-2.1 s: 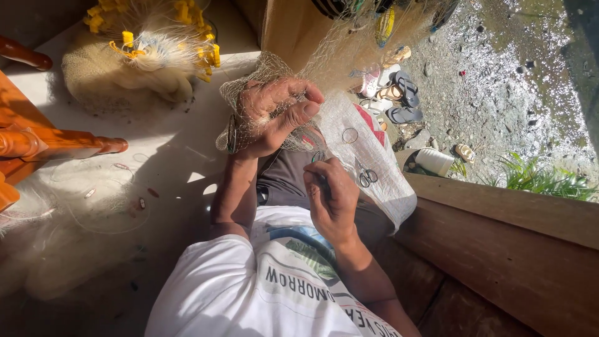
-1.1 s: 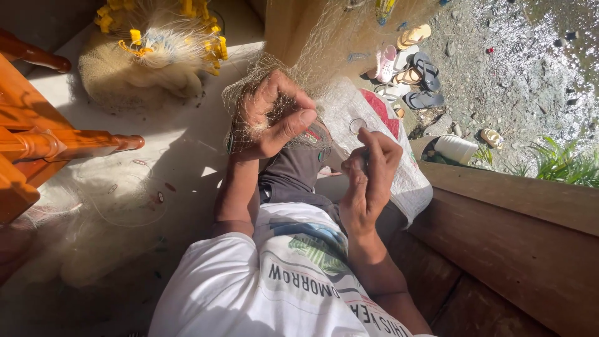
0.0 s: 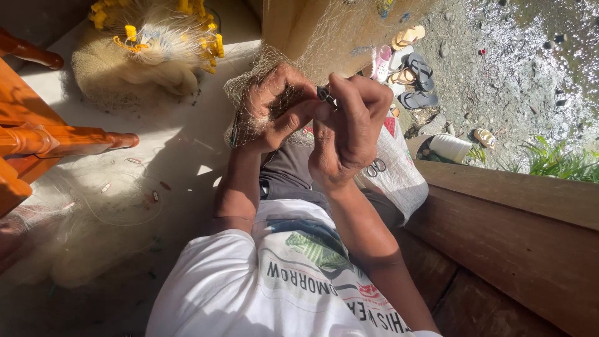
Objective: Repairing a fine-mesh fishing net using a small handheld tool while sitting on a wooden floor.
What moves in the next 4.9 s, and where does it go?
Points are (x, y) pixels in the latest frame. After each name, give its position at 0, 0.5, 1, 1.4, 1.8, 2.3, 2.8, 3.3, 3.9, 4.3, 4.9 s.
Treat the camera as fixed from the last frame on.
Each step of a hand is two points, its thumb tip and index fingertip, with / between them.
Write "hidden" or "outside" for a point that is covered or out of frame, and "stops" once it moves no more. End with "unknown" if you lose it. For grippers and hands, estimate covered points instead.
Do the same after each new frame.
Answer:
fine-mesh fishing net: (285, 73) (283, 66) (280, 61) (278, 61) (280, 61) (277, 64) (277, 66) (276, 69) (278, 66) (273, 67) (274, 69)
black netting needle: (327, 95) (320, 201) (332, 124) (320, 71) (313, 66) (322, 105) (326, 151) (334, 122) (342, 92) (348, 97) (341, 99)
left hand: (306, 113)/(312, 96) (305, 94)/(307, 88) (288, 84)/(293, 77) (285, 83)/(291, 78) (289, 85)/(295, 80) (291, 83)/(296, 77) (299, 86)/(301, 82) (302, 90)/(301, 86) (289, 86)/(295, 73) (287, 84)/(294, 79) (288, 86)/(294, 72)
right hand: (319, 106)/(331, 75) (326, 222)/(336, 211) (335, 128)/(332, 117) (322, 78)/(322, 62) (323, 79)/(318, 60) (326, 108)/(326, 99) (315, 148)/(311, 130) (352, 124)/(352, 116) (322, 77)/(324, 75) (327, 81)/(328, 79) (316, 80)/(319, 76)

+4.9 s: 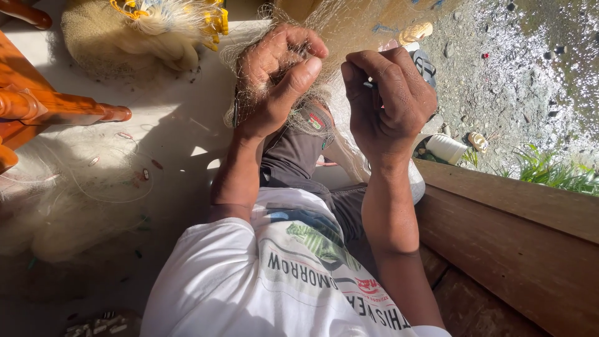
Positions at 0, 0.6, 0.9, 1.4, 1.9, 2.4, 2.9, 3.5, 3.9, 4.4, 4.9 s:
fine-mesh fishing net: (299, 45) (299, 44) (301, 45) (303, 51) (301, 55) (301, 56) (299, 57) (305, 60) (308, 55) (318, 60) (321, 61)
black netting needle: (370, 85) (367, 93) (366, 105) (380, 103) (369, 125) (366, 146) (365, 158) (426, 171) (410, 155) (390, 146) (382, 153)
left hand: (313, 66)/(321, 50) (315, 60)/(322, 51) (321, 65)/(323, 56) (323, 72)/(325, 63) (324, 70)/(326, 61) (326, 70)/(325, 61) (330, 68)/(329, 60) (331, 79)/(335, 73) (318, 72)/(327, 59) (310, 52)/(312, 44) (302, 55)/(307, 43)
right hand: (344, 62)/(350, 58) (344, 69)/(347, 67) (344, 80)/(346, 78) (357, 75)/(362, 74) (350, 99)/(353, 97) (349, 127)/(350, 121) (345, 139)/(347, 135) (407, 170)/(405, 169) (393, 150)/(390, 145) (369, 143)/(367, 136) (362, 151)/(359, 145)

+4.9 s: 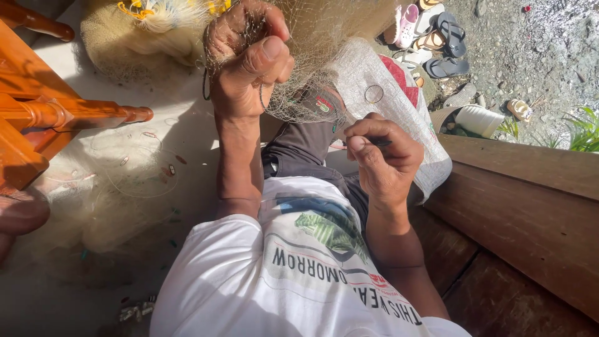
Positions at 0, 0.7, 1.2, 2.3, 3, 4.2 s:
black netting needle: (377, 142) (417, 105) (422, 102) (365, 84) (357, 63) (343, 93)
left hand: (275, 48)/(281, 33) (260, 22)/(274, 16) (272, 35)/(281, 24) (281, 31)/(288, 16) (293, 37)/(296, 30) (264, 37)/(268, 27)
right hand: (356, 142)/(352, 136) (396, 102)/(391, 94) (401, 98)/(401, 93) (341, 83)/(343, 63) (340, 55)/(336, 50) (320, 83)/(319, 69)

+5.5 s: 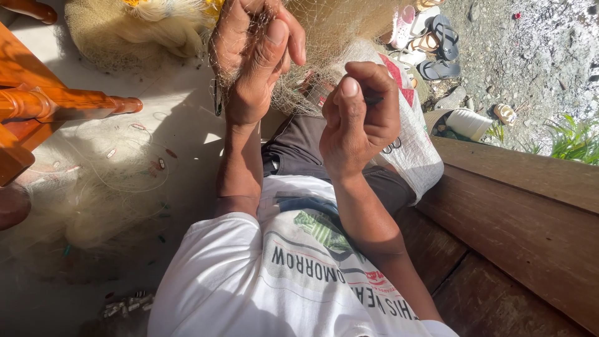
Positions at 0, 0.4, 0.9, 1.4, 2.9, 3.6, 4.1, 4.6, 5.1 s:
fine-mesh fishing net: (304, 51) (302, 53) (310, 53) (348, 49) (308, 26) (302, 23) (303, 15) (272, 8) (279, 8)
black netting needle: (369, 96) (401, 107) (474, 185) (438, 187) (376, 147) (263, 158) (595, 1) (351, 35) (348, 44)
left hand: (281, 26)/(288, 9) (281, 24)/(285, 6) (299, 29)/(298, 16) (313, 32)/(316, 19) (344, 39)/(314, 14) (322, 55)/(298, 59) (302, 37)/(286, 17) (303, 53)/(283, 34) (308, 56)/(290, 32)
right hand: (351, 83)/(356, 65) (405, 109)/(405, 83) (496, 192)/(482, 174) (451, 187)/(436, 176) (360, 142)/(358, 131) (256, 164)/(249, 121) (549, 23)/outside (351, 37)/(350, 18) (344, 48)/(359, 18)

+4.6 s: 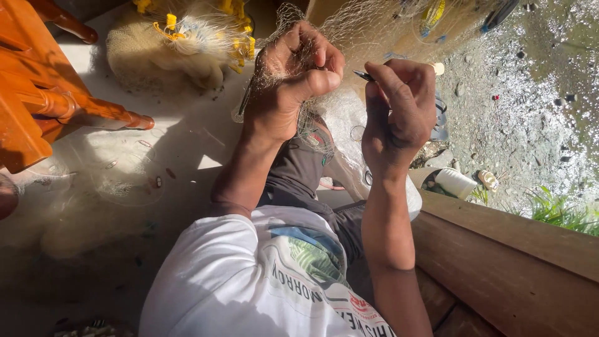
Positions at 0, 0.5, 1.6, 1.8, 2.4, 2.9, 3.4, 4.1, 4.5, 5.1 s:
fine-mesh fishing net: (314, 47) (318, 48) (323, 49) (321, 50) (317, 49) (316, 50) (316, 50) (320, 56) (329, 62) (332, 64)
black netting needle: (368, 78) (367, 82) (374, 90) (362, 77) (362, 81) (362, 84) (362, 84) (364, 88) (386, 121) (406, 152)
left hand: (331, 83)/(318, 67) (334, 86)/(323, 66) (338, 85)/(323, 64) (340, 85)/(324, 66) (340, 85)/(324, 68) (337, 88)/(322, 66) (337, 85)/(323, 68) (348, 83)/(332, 70) (356, 88)/(342, 74) (347, 87)/(336, 69)
right hand: (367, 80)/(369, 64) (363, 85)/(379, 64) (368, 92)/(363, 79) (361, 82)/(354, 68) (363, 86)/(389, 71) (361, 89)/(389, 72) (360, 89)/(387, 76) (363, 105)/(367, 89) (434, 143)/(437, 128) (384, 140)/(386, 130)

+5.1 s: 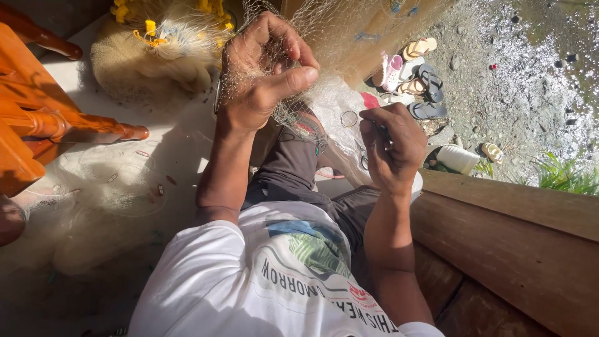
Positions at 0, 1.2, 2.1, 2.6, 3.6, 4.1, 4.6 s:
fine-mesh fishing net: (290, 51) (299, 66) (289, 72) (296, 68) (307, 65) (302, 64) (307, 60)
black netting needle: (384, 134) (356, 153) (342, 164) (364, 170) (419, 76) (387, 55) (381, 74)
left hand: (310, 74)/(294, 56) (306, 61)/(310, 49) (302, 72)/(304, 64) (321, 74)/(313, 63) (337, 79)/(325, 70) (329, 88)/(325, 76) (346, 100)/(346, 70)
right hand: (361, 124)/(361, 114) (340, 145)/(336, 139) (326, 160)/(322, 151) (347, 162)/(344, 153) (409, 68)/(400, 74) (389, 64)/(374, 55) (350, 86)/(344, 81)

